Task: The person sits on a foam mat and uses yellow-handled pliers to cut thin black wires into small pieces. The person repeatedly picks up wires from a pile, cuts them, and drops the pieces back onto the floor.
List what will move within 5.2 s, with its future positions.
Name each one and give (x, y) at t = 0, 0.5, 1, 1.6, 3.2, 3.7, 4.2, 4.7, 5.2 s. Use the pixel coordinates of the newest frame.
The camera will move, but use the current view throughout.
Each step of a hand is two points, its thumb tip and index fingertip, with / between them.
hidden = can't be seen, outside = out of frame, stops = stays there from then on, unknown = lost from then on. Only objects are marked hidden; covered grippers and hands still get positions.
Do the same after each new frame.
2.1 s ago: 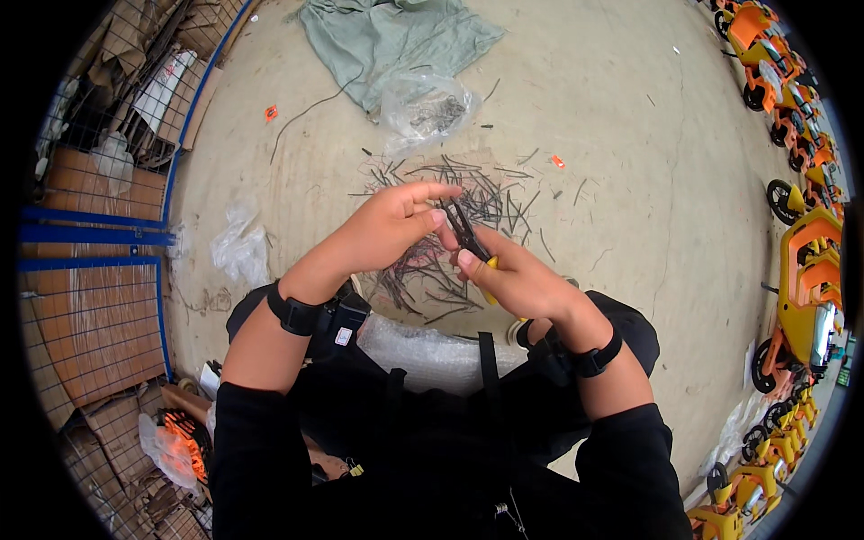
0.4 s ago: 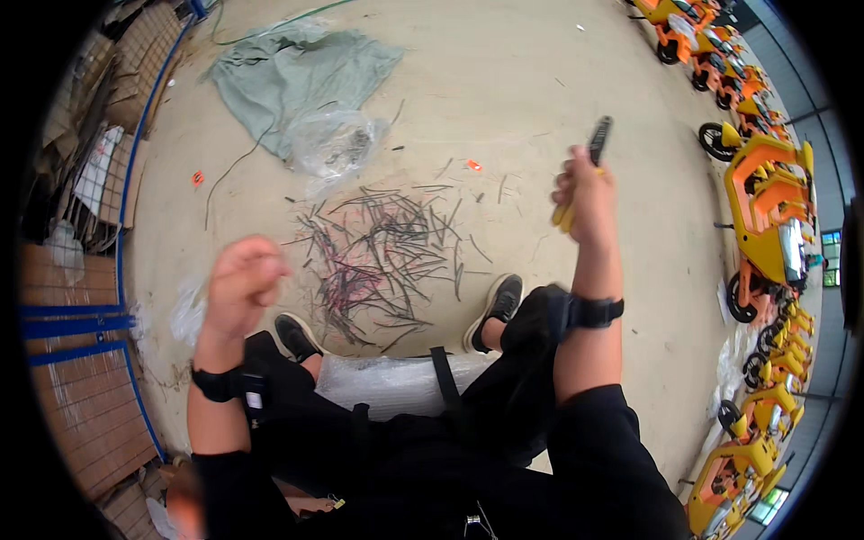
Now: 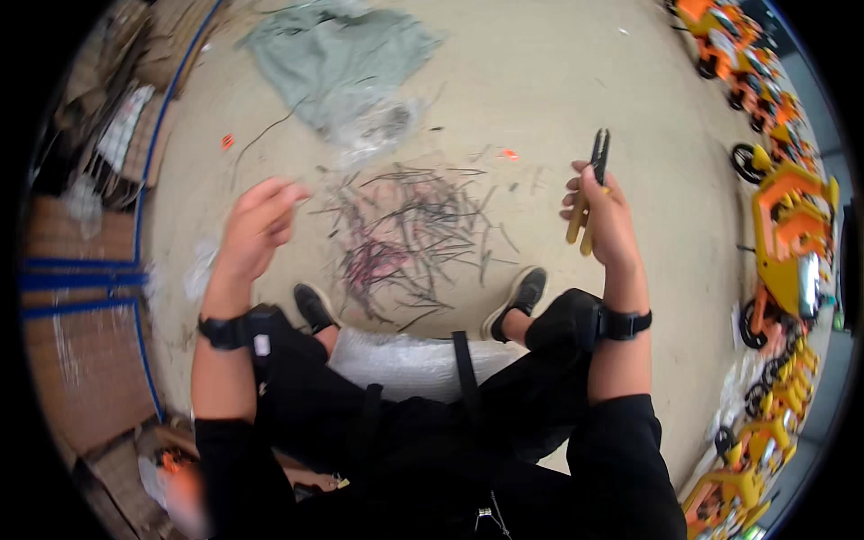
yellow-handled pliers: (591, 189) (435, 250) (441, 234) (428, 248) (536, 171) (430, 257) (430, 253) (438, 258) (495, 195)
thin black wire: (306, 197) (393, 206) (393, 205) (388, 207) (376, 220) (390, 210) (394, 207) (397, 217) (396, 198)
left hand: (288, 192)/(300, 194) (385, 203)/(390, 213) (380, 204)/(387, 217) (383, 207)/(390, 218) (359, 207)/(370, 222) (374, 199)/(386, 216) (388, 212)/(394, 228) (389, 217)/(394, 231) (367, 215)/(377, 234)
right hand: (584, 168)/(570, 168) (416, 253)/(402, 239) (416, 238)/(410, 232) (406, 250)/(402, 245) (513, 160)/(506, 168) (413, 259)/(399, 256) (410, 257)/(399, 250) (415, 266)/(412, 265) (467, 190)/(464, 195)

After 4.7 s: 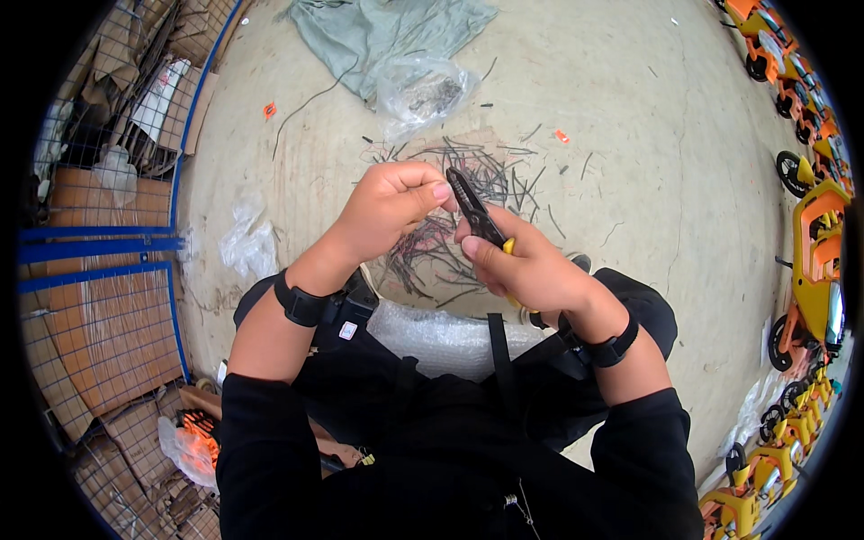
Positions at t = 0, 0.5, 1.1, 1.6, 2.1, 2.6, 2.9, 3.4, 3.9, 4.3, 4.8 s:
yellow-handled pliers: (491, 236) (555, 177) (630, 154) (606, 172) (508, 205) (499, 218) (505, 218) (508, 216) stops
thin black wire: (452, 190) (453, 171) (500, 135) (569, 122) (469, 180) stops
left hand: (444, 189)/(448, 205) (422, 185)/(431, 206) (386, 179)/(399, 200) (419, 207)/(419, 178) (474, 183)/(478, 173) (463, 185)/(459, 195) (460, 181)/(460, 192) (464, 176)/(468, 187) stops
right hand: (467, 243)/(463, 241) (527, 169)/(523, 174) (618, 131)/(614, 141) (585, 158)/(595, 146) (495, 215)/(501, 182) (478, 224)/(481, 204) (480, 220)/(477, 209) (483, 217)/(475, 209) (485, 216)/(473, 207) (484, 219)/(477, 215) (488, 216)/(494, 204)

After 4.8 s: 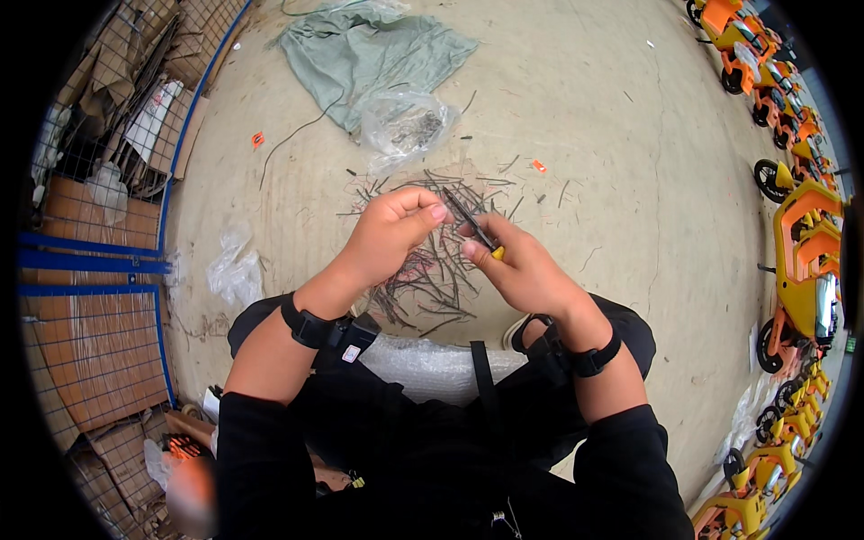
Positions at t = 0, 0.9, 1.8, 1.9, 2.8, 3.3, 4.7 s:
yellow-handled pliers: (489, 244) (489, 254) (482, 255) (490, 246) (503, 236) (513, 239) (502, 255)
thin black wire: (447, 207) (440, 211) (436, 218) (436, 217) (442, 209) (435, 219) (457, 227)
left hand: (441, 210)/(446, 220) (429, 212)/(442, 225) (429, 219)/(437, 234) (433, 215)/(441, 229) (425, 214)/(437, 233) (412, 233)/(420, 250) (408, 278)/(410, 271)
right hand: (467, 246)/(472, 235) (470, 256)/(455, 248) (464, 251)/(453, 246) (468, 245)/(461, 243) (480, 235)/(481, 239) (490, 237)/(491, 242) (491, 264)/(499, 233)

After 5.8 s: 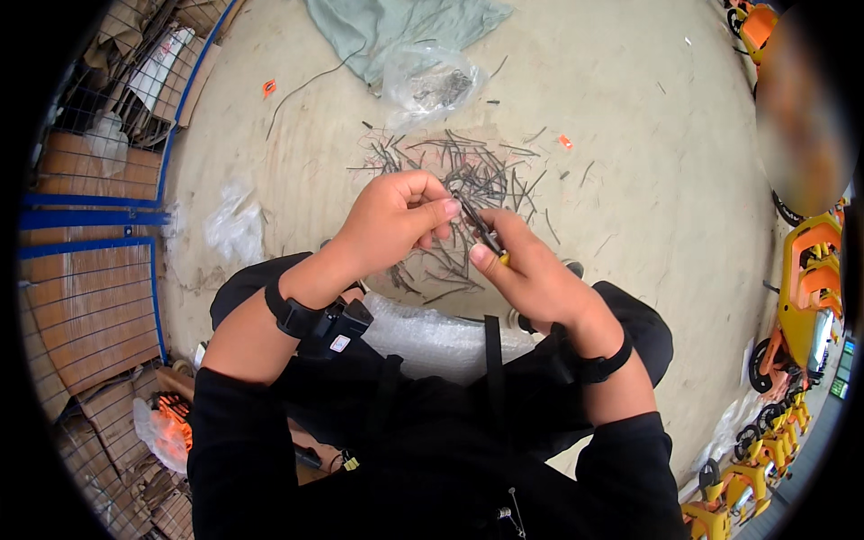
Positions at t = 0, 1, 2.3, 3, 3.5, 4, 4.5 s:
yellow-handled pliers: (495, 247) (493, 251) (488, 251) (602, 175) (500, 246) (494, 252) (502, 245)
thin black wire: (458, 204) (447, 204) (447, 207) (447, 228) (451, 209) (452, 210) (448, 203)
left hand: (453, 207)/(448, 214) (444, 216)/(441, 217) (443, 217)/(439, 223) (440, 226)/(438, 231) (447, 213)/(446, 218) stops
right hand: (473, 251)/(477, 226) (470, 248)/(468, 245) (465, 252)/(470, 245) (577, 156)/(571, 169) (479, 245)/(468, 240) (471, 251)/(466, 251) (475, 245)/(483, 233)

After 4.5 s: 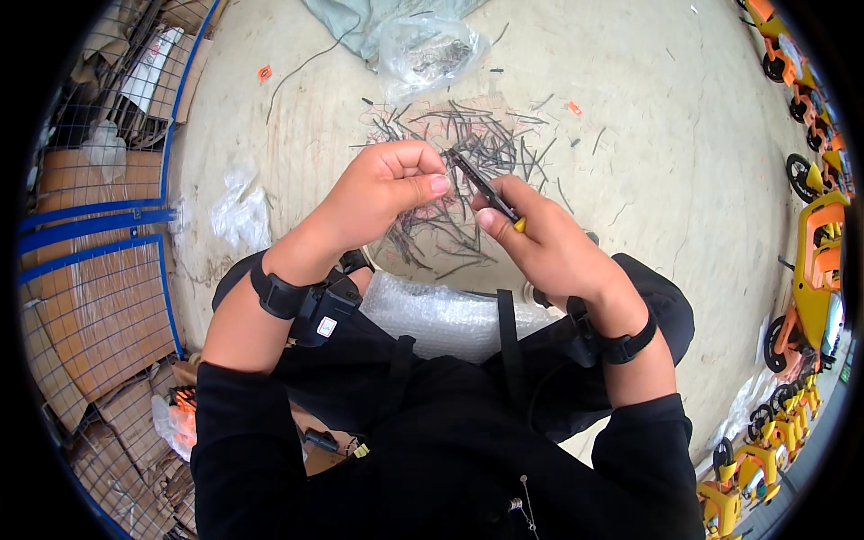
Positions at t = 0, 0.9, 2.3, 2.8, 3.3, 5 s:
yellow-handled pliers: (510, 216) (588, 149) (515, 157) (516, 154) (497, 166) (505, 168)
thin black wire: (450, 173) (457, 110) (403, 26) (431, 94) (456, 125) (422, 112)
left hand: (447, 184)/(444, 189) (444, 114)/(449, 124) (389, 17)/(413, 31) (455, 112)/(448, 95) (453, 115)/(454, 99) (416, 105)/(411, 113)
right hand: (481, 217)/(489, 204) (577, 123)/(566, 119) (484, 157)/(479, 150) (487, 150)/(488, 145) (468, 171)/(468, 165) (480, 168)/(468, 163)

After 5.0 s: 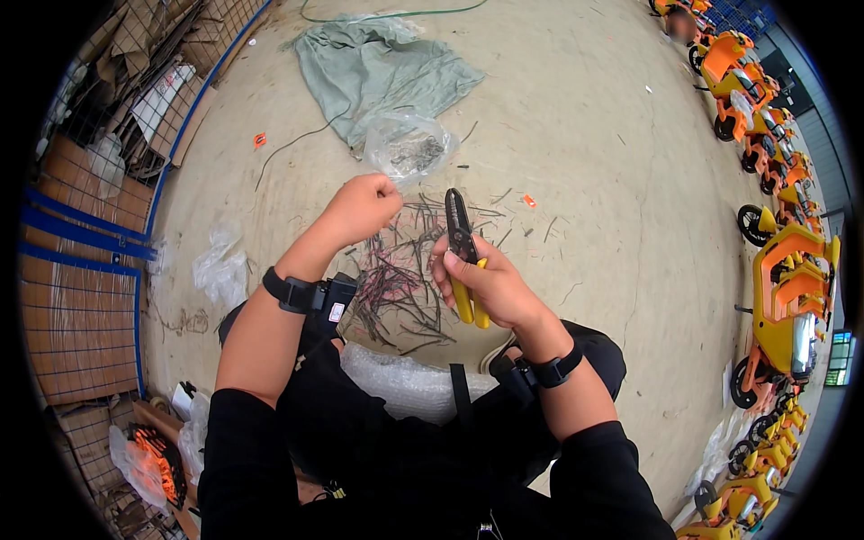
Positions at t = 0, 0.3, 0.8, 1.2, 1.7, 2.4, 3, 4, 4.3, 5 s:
thin black wire: (402, 208) (417, 240) hidden hidden hidden hidden hidden (428, 204) (436, 220) (434, 228)
left hand: (398, 201)/(393, 208) (405, 239)/(397, 242) (421, 249)/(403, 264) (429, 212)/(437, 231) (437, 221)/(442, 226) (438, 218)/(453, 227) (422, 203)/(444, 219) (413, 202)/(431, 189) (428, 219)/(441, 190) (428, 224)/(439, 193)
right hand: (446, 256)/(437, 252) (450, 255)/(438, 250) (438, 251)/(431, 247) (441, 237)/(434, 237) (435, 241)/(429, 242) (436, 242)/(426, 234) (437, 247)/(418, 246) (443, 256)/(432, 250) (443, 259)/(433, 247) (441, 265)/(444, 250)

